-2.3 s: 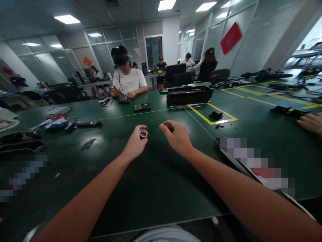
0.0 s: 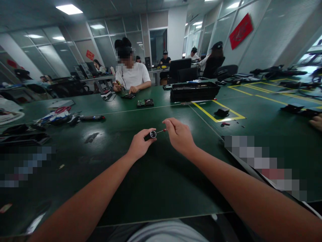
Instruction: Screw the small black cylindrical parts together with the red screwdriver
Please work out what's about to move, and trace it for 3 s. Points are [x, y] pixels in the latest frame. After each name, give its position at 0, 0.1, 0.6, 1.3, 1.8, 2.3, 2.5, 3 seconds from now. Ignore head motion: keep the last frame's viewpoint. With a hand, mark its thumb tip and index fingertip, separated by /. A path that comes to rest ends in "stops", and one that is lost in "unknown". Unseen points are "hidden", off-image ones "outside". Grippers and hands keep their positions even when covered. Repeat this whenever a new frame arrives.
red screwdriver: [165, 130] [164, 130] [163, 127] [167, 126] [166, 127] [169, 126] [169, 124] [173, 121]
right hand: [167, 122]/[162, 124] [168, 123]/[164, 121] [166, 122]/[166, 122] [172, 117]/[168, 123] [169, 120]/[167, 125] [171, 118]/[170, 124] [172, 117]/[170, 123] [178, 114]/[175, 119]

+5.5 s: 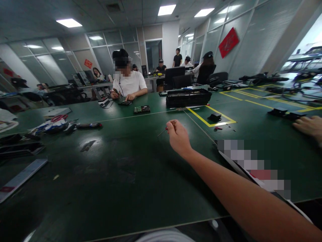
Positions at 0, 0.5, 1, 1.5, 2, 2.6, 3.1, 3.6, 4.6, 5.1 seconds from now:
small black cylinder with silver rim: hidden hidden [41, 163] [139, 134] [149, 142] [149, 140] [149, 139] [150, 141] [147, 140] [150, 141]
right hand: [168, 122]/[167, 128] [168, 123]/[166, 128] [165, 124]/[163, 126] [165, 125]/[162, 123] [165, 125]/[163, 128] [162, 126]/[162, 129] [165, 124]/[165, 129] [166, 125]/[162, 128] [166, 128]/[163, 128] [174, 122]/[170, 128]

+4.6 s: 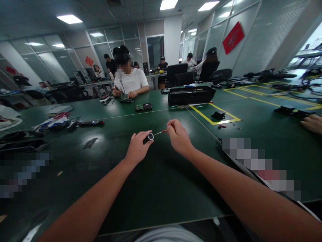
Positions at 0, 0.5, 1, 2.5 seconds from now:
small black cylinder with silver rim: [149, 138] [152, 139] [152, 140] [154, 145]
left hand: [152, 140]/[152, 131] [152, 141]/[156, 133] [153, 143]/[156, 134] [160, 148]/[159, 146]
right hand: [168, 125]/[166, 126] [176, 120]/[173, 125] [171, 121]/[169, 126] [172, 120]/[169, 125]

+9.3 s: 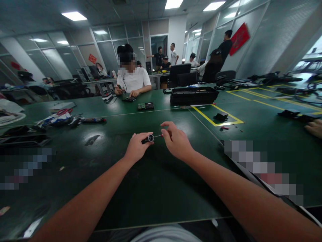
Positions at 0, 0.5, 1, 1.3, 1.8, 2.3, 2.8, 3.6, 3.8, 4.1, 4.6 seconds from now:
red screwdriver: [162, 136] [162, 133] [167, 130] [165, 131] [164, 133] [163, 131] [168, 130] [166, 130] [165, 132] [165, 132] [172, 128]
right hand: [163, 131]/[159, 128] [164, 130]/[162, 128] [172, 122]/[170, 125] [167, 123]/[166, 128] [166, 126]/[164, 130] [167, 126]/[166, 126] [173, 122]/[170, 126] [168, 124]/[167, 127] [168, 123]/[166, 130] [170, 124]/[164, 127] [178, 120]/[174, 126]

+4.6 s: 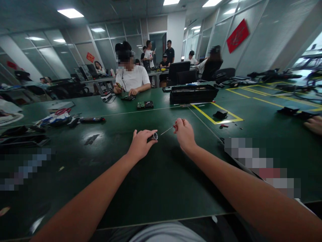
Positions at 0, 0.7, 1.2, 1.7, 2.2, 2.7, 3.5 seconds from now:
red screwdriver: [172, 127] [166, 128] [167, 128] [166, 131] [164, 128] [168, 128] [169, 127]
right hand: [177, 119]/[174, 124] [169, 121]/[168, 126] stops

